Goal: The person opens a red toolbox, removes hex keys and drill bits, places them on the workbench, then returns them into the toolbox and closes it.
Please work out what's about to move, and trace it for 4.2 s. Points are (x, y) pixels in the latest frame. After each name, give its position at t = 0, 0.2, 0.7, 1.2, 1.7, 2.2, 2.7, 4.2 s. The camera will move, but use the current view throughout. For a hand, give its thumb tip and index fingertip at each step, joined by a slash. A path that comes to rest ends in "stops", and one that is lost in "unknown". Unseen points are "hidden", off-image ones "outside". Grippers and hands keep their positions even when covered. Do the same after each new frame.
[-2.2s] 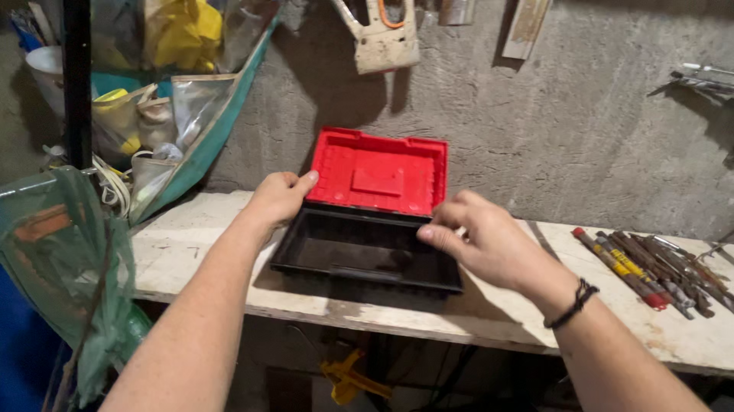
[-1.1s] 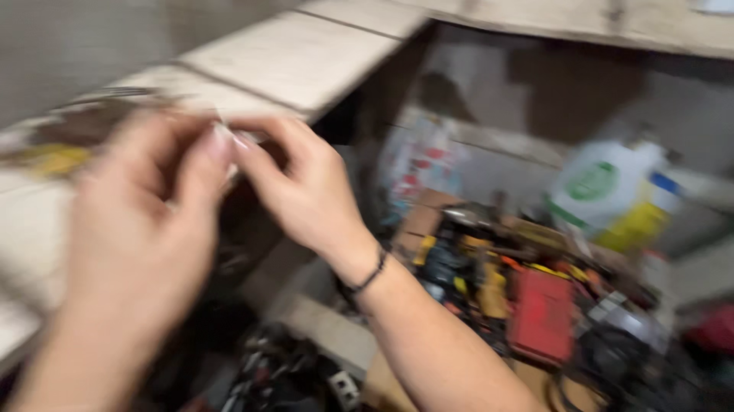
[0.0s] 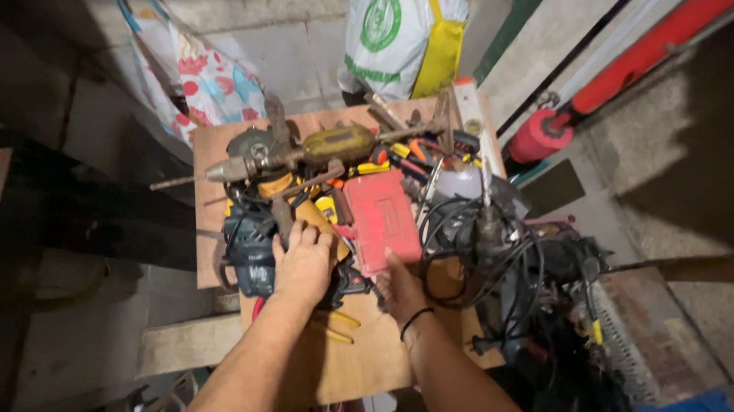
dusty red-lidded toolbox: (382, 221) (389, 217) (394, 216) (391, 188) (397, 216) (378, 209) (194, 258) hidden
left hand: (331, 259)/(328, 242) (325, 250)/(332, 238) (332, 252)/(340, 235) (343, 279)/(372, 252) (355, 281)/(364, 251) (347, 247)/(336, 178) (181, 247)/(135, 142) unknown
right hand: (388, 253)/(379, 258) (401, 251)/(397, 248) (412, 247)/(407, 242) (421, 207)/(407, 214) (450, 249)/(414, 250) (462, 239)/(417, 229) (394, 186)/(348, 156) unknown

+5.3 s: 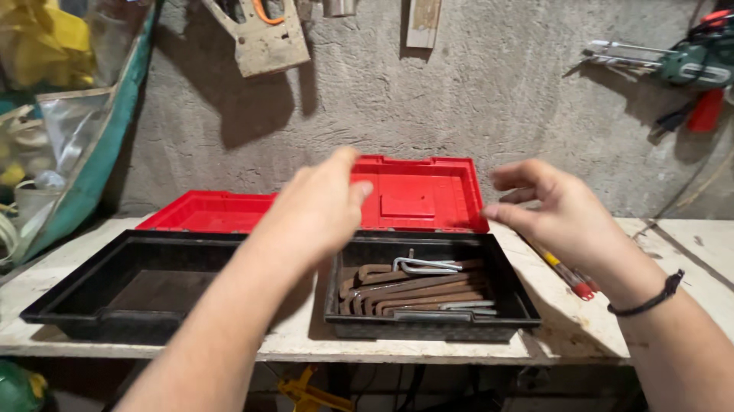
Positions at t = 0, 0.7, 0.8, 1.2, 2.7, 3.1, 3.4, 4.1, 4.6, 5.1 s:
dusty red-lidded toolbox: (422, 252) (417, 246) (415, 250) (410, 234) (387, 209) (359, 202) (360, 197) (365, 200) (345, 191) (357, 192)
silver hex key: (427, 262) (413, 263) (413, 264) (417, 225) (503, 253) stops
silver hex key: (427, 271) (427, 271) (427, 271) (427, 271) (427, 271) (363, 240) (356, 240) (358, 235) (355, 213) (470, 238)
left hand: (364, 186)/(348, 161) (357, 214)/(347, 220) (342, 207)/(341, 225) (326, 188)/(324, 202) (307, 167)/(304, 179) (284, 166)/(275, 172) (289, 175)/(270, 165) (289, 180)/(278, 177) (263, 161)/(258, 167) (277, 160)/(276, 168)
right hand: (487, 210)/(492, 179) (430, 271)/(425, 256) (430, 270)/(427, 257) (440, 235)/(439, 228) (470, 207)/(469, 195) (391, 239)/(387, 228) (386, 240)/(383, 231) (393, 237)/(390, 229) (382, 209)/(380, 204) (484, 233)/(489, 228)

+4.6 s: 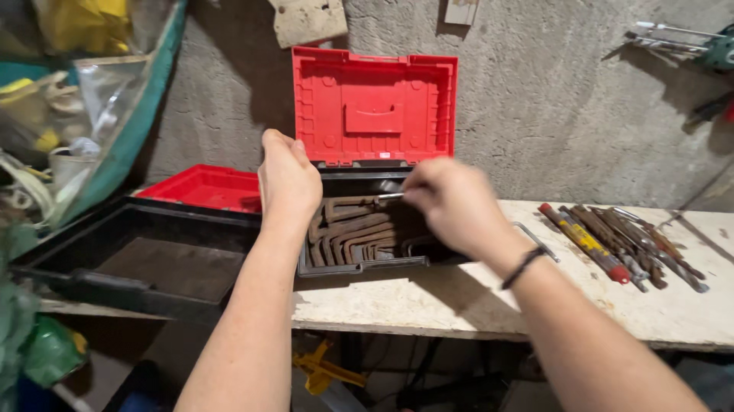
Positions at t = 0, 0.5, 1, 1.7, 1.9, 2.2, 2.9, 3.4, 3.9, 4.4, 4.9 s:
dusty red-lidded toolbox: (376, 174) (388, 176) (386, 176) (385, 178) (386, 175) (383, 175) (384, 175) (385, 175) (393, 175) stops
silver hex key: (392, 196) (504, 227) (507, 233) (511, 241) stops
small silver hex key: (490, 265) (490, 265) (407, 241) (470, 182) (515, 206) (511, 234) stops
small silver hex key: (431, 251) (431, 251) (431, 251) (431, 251) (431, 251) (431, 251) (419, 247) (526, 194) (530, 241) stops
slim silver hex key: (405, 196) (405, 196) (405, 196) (405, 196) (405, 196) (405, 196) (405, 196) (405, 196) (405, 196) (392, 206) (438, 185)
left hand: (296, 140)/(290, 145) (309, 139)/(307, 147) (308, 142)/(307, 149) (308, 143)/(305, 149) (309, 143)/(307, 148) (306, 141)/(304, 146) (305, 140)/(303, 147) (307, 142)/(305, 147) (314, 140)/(314, 148) stops
right hand: (414, 194)/(412, 188) (514, 224)/(519, 218) (430, 245)/(416, 230) (478, 197)/(473, 184) (520, 215)/(523, 201) (495, 195)/(496, 183) (420, 249)/(412, 236) (519, 200)/(522, 192) (508, 207)/(511, 196) (405, 225)/(388, 209) (447, 168)/(449, 158)

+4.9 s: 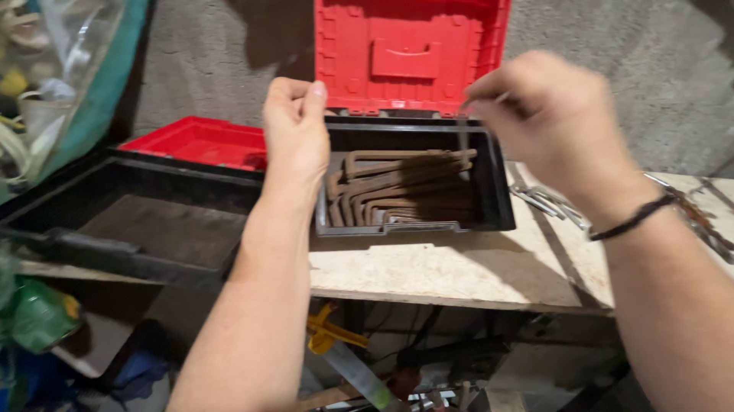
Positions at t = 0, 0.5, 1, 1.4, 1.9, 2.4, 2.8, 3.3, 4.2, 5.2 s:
slim silver hex key: (463, 132) (550, 172) (523, 178) stops
large rusty hex key: (396, 154) (396, 154) (396, 154) (366, 144) (367, 144) (463, 89) (563, 137) (535, 195) stops
large rusty hex key: (404, 166) (404, 166) (404, 166) (404, 166) (404, 166) (404, 166) (404, 166) (404, 166) (525, 62) hidden
long rusty hex key: (399, 180) (399, 180) (399, 180) (399, 180) (399, 180) (399, 180) (399, 180) (399, 180) (399, 180) (372, 171)
right hand: (475, 112)/(479, 99) (548, 151)/(537, 149) (504, 140)/(507, 124) (422, 166)/(418, 151) (417, 171)/(419, 159) (508, 124)/(517, 128) (580, 178)/(587, 187) (509, 148)/(513, 141) (539, 97)/(541, 86) (417, 180)/(386, 155)

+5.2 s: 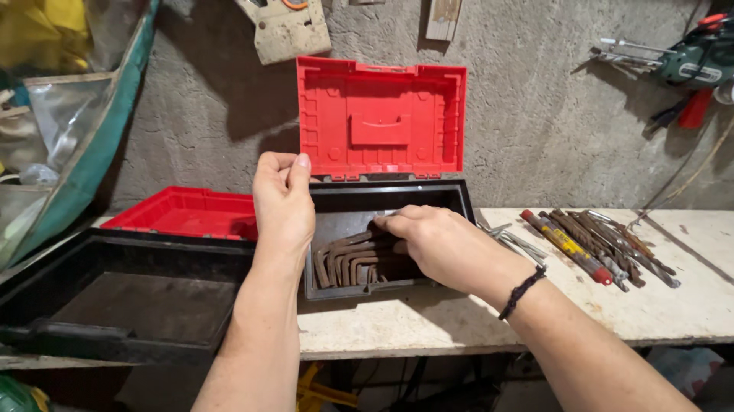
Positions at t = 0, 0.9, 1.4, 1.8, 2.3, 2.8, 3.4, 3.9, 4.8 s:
long rusty hex key: (369, 236) (453, 111) (515, 233) (515, 237) (516, 244) (516, 251) hidden hidden hidden
long rusty hex key: (361, 246) (361, 246) (361, 246) (361, 246) (384, 247) (513, 147) (522, 244) stops
rusty hex key: (397, 251) (397, 251) (397, 251) (397, 251) (397, 251) (397, 251) (397, 251) (383, 252) (429, 178)
right hand: (410, 241)/(379, 220) (480, 159)/(485, 147) (522, 241)/(524, 229) (437, 225)/(429, 216) (423, 247)/(413, 239) (540, 188)/(537, 177) (516, 203)/(514, 192) (416, 255)/(403, 244) (458, 208)/(457, 191)

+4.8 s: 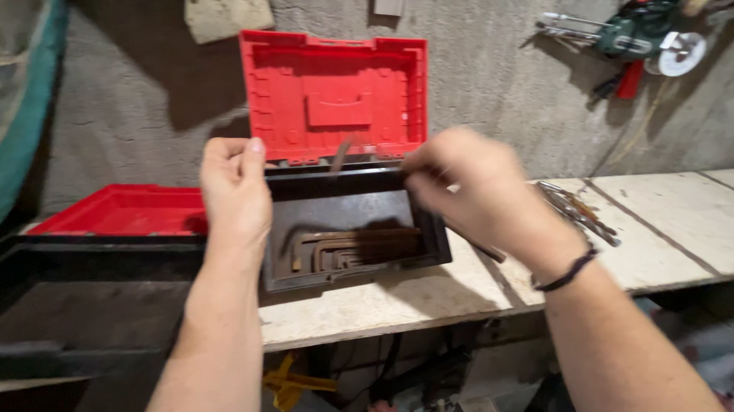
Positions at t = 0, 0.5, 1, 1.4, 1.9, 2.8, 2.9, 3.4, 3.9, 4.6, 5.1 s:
rusty hex key: (384, 154) (504, 213) (485, 223) (485, 223) (485, 223) hidden hidden hidden hidden hidden hidden
orange-brown rusty hex key: (356, 235) (356, 235) (356, 235) (330, 244) (485, 145) (484, 219) (484, 219) (484, 219) (484, 219) (484, 219) hidden
medium rusty hex key: (362, 244) (362, 244) (362, 244) (362, 244) (362, 244) (342, 245) (343, 243) (466, 147) (477, 211) (476, 218) hidden
small rusty hex key: hidden (374, 250) (374, 250) (374, 250) (374, 250) (374, 250) (374, 250) (374, 250) (374, 250) (346, 239) (367, 169)
right hand: (416, 184)/(414, 167) (496, 206)/(498, 192) (373, 242)/(363, 224) (387, 237)/(369, 227) (490, 164)/(494, 160) (378, 245)/(371, 232) (376, 245)/(373, 232) (472, 157)/(478, 150) (479, 213)/(485, 203) (370, 251)/(369, 233) (384, 201)/(391, 191)

